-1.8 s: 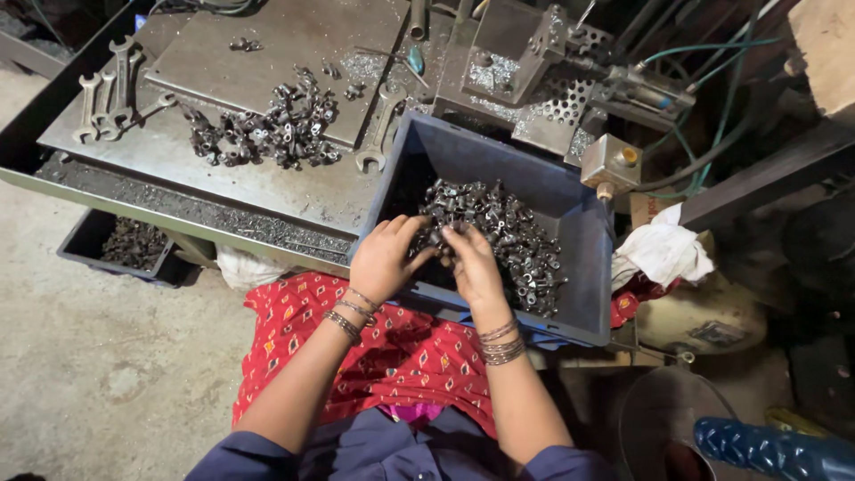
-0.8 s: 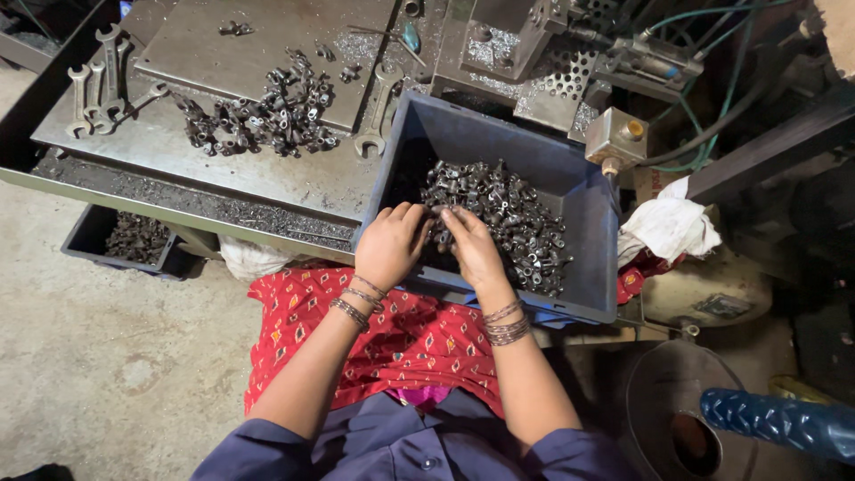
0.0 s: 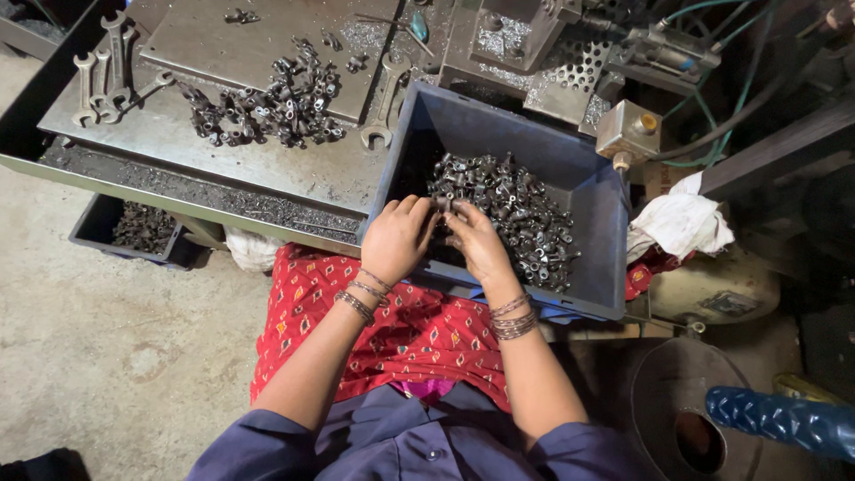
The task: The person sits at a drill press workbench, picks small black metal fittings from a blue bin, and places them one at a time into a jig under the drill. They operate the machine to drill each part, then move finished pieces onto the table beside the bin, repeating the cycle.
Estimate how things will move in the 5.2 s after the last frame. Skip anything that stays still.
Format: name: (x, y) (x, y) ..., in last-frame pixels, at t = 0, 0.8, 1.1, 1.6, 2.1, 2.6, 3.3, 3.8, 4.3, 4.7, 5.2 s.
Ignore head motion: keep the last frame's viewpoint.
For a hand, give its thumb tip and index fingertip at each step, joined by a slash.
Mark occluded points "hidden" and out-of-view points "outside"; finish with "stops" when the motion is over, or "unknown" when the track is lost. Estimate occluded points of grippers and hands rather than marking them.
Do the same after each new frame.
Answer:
small black metal fitting: (600, 23) (600, 23) (600, 23) (600, 23) (600, 23) (577, 20) hidden hidden hidden hidden hidden
small black metal fitting: (446, 208) (440, 209) (438, 208) (437, 208) (457, 205) (556, 51) (591, 22) outside outside stops
left hand: (434, 218)/(428, 208) (431, 220)/(425, 209) (429, 221)/(422, 209) (428, 221)/(421, 209) (423, 222)/(418, 208) (425, 214)/(419, 199) (424, 204)/(417, 189) (429, 200)/(422, 186) (432, 201)/(426, 187) (428, 221)/(428, 195) (437, 221)/(439, 168)
right hand: (448, 215)/(445, 205) (442, 222)/(436, 212) (439, 222)/(434, 209) (438, 222)/(433, 210) (471, 187)/(461, 184) outside/(563, 20) (578, 35)/(581, 13) outside (645, 125)/(652, 100) (610, 155)/(631, 114) (440, 214)/(435, 201)

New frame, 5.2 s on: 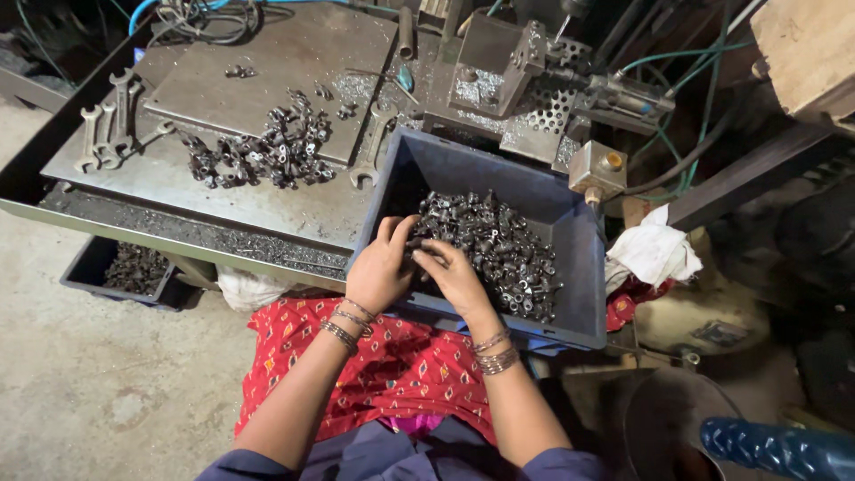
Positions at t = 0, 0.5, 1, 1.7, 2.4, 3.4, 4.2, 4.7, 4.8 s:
small black metal fitting: hidden (413, 254) (423, 256) (457, 258) (443, 239) (434, 245) (431, 243) (493, 183) (514, 140)
left hand: (414, 263)/(415, 216) (417, 267)/(410, 241) (423, 268)/(411, 251) (422, 260)/(409, 256) (419, 262)/(408, 254) (417, 263)/(407, 253) (414, 265)/(406, 254) (398, 257)/(391, 251) (389, 261)/(384, 252)
right hand: (419, 257)/(415, 245) (417, 256)/(413, 256) (426, 249)/(429, 251) (479, 232)/(465, 240) (448, 247)/(445, 234) (440, 248)/(437, 236) (438, 249)/(434, 238) (507, 153)/(502, 161) (527, 102)/(516, 114)

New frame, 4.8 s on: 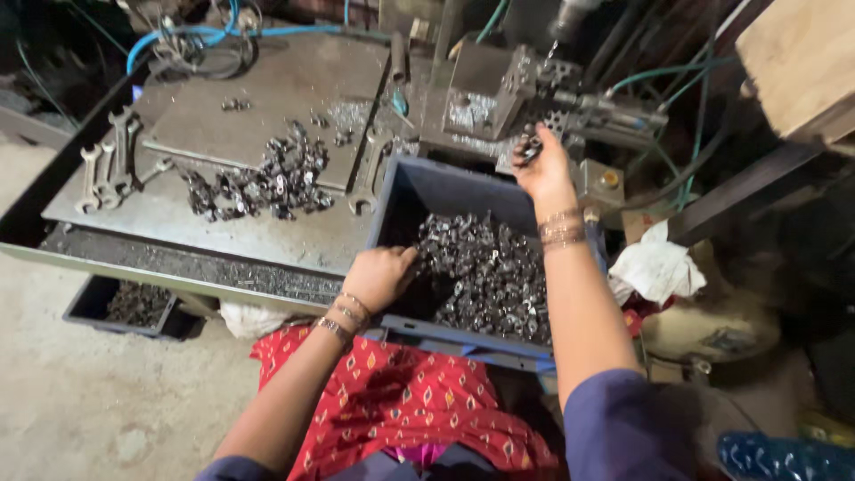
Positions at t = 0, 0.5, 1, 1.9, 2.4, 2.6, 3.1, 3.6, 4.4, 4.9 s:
small black metal fitting: (530, 147) (551, 107) (560, 106) (576, 104) (573, 79) stops
small black metal fitting: hidden hidden hidden hidden hidden hidden (423, 239) (443, 239) stops
left hand: (411, 271)/(406, 263) (412, 261)/(409, 248) (431, 256)/(425, 245) (420, 253)/(417, 241) (419, 248)/(417, 236) (422, 245)/(416, 236) (420, 248)/(413, 188) (433, 251)/(427, 235) (437, 245)/(428, 214) (436, 245)/(427, 222)
right hand: (538, 113)/(528, 124) (565, 77)/(548, 97) (541, 166)/(538, 171) (563, 117)/(569, 105) (610, 189)/(607, 171) (611, 187)/(610, 161) (419, 244)/(423, 238) (449, 231)/(442, 238) (439, 241)/(439, 237) (440, 241)/(440, 242)

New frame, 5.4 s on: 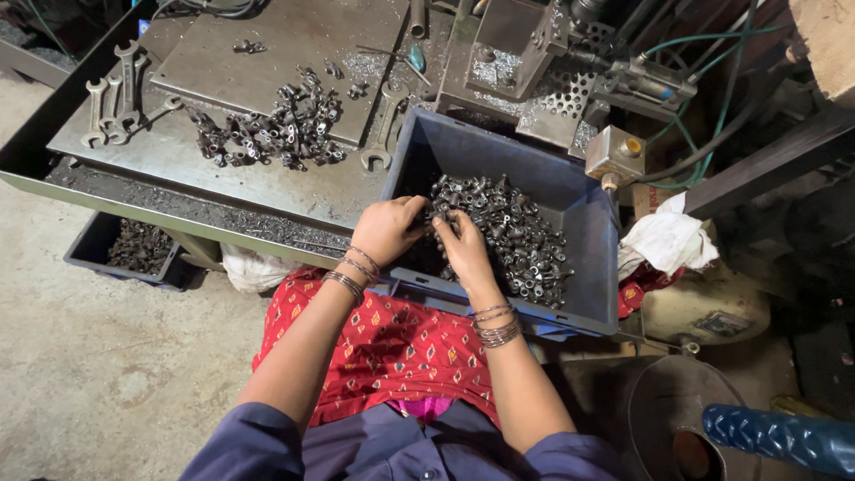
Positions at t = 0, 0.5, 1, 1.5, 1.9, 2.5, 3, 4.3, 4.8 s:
small black metal fitting: (585, 57) (585, 57) (585, 57) (585, 57) (585, 57) (578, 62) (538, 138) hidden hidden
small black metal fitting: (444, 218) (443, 217) (441, 220) (442, 220) (442, 221) (555, 94) hidden (583, 58) (583, 58)
left hand: (426, 227)/(420, 207) (427, 228)/(421, 213) (425, 230)/(420, 214) (423, 230)/(419, 214) (424, 231)/(421, 215) (428, 227)/(417, 219) (419, 229)/(411, 221) (419, 223)/(410, 218) (428, 207)/(419, 202)
right hand: (436, 220)/(436, 222) (436, 221)/(436, 222) (433, 224)/(434, 226) (431, 226)/(433, 223) (435, 223)/(435, 221) (578, 48)/(563, 53) (548, 115)/(547, 135) (612, 175)/(618, 150) (630, 162)/(621, 135)

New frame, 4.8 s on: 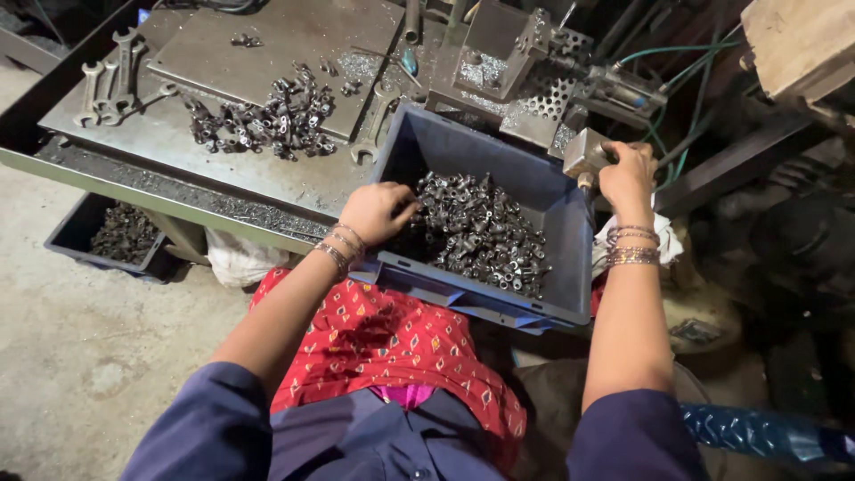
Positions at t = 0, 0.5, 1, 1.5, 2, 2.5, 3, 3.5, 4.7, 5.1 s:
small black metal fitting: hidden (474, 220) (468, 243) (466, 240) (464, 240) (465, 244) (470, 243) (481, 248) (504, 243) (538, 111)
handful of black metal fittings: hidden hidden (263, 144) (261, 150) (266, 144) (257, 146) (399, 170) (398, 223) (399, 227) (392, 222)
left hand: (417, 205)/(408, 200) (471, 178)/(453, 154) (297, 175)/(274, 156) (302, 164)/(268, 142) (294, 161)/(267, 135) (247, 133)/(256, 122) (409, 174)/(408, 157) (400, 231)/(412, 208) (392, 235)/(403, 218) (392, 232)/(398, 214)
right hand: (612, 169)/(604, 143) (479, 209)/(468, 206) (467, 247)/(473, 241) (473, 249)/(475, 243) (469, 246)/(474, 242) (464, 246)/(469, 240) (465, 240)/(475, 234) (469, 248)/(485, 244) (497, 253)/(501, 242) (554, 85)/(543, 93)

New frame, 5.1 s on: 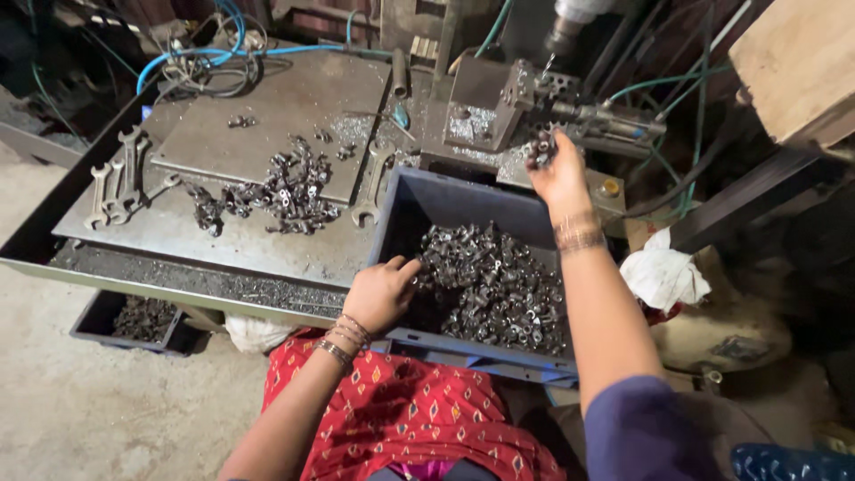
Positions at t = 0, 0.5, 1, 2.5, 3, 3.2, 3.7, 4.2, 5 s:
small black metal fitting: (541, 150) (548, 125) (561, 109) (559, 104) hidden hidden hidden hidden hidden
handful of black metal fittings: (409, 278) (409, 273) (410, 272) (411, 271) (411, 276) (395, 267) (393, 276) (390, 276) (390, 264)
left hand: (410, 289)/(414, 270) (412, 283)/(414, 266) (413, 281)/(414, 264) (423, 277)/(419, 260) (417, 283)/(414, 267) (411, 270)/(403, 264) (412, 274)/(403, 268) (408, 272)/(400, 266) (405, 262)/(398, 256)
right hand: (554, 119)/(544, 128) (560, 98)/(552, 121) (549, 104)/(564, 91) (463, 260)/(460, 248) (447, 275)/(444, 272) (443, 273)/(440, 266) (446, 304)/(432, 299) (428, 327)/(415, 320) (486, 300)/(481, 284)

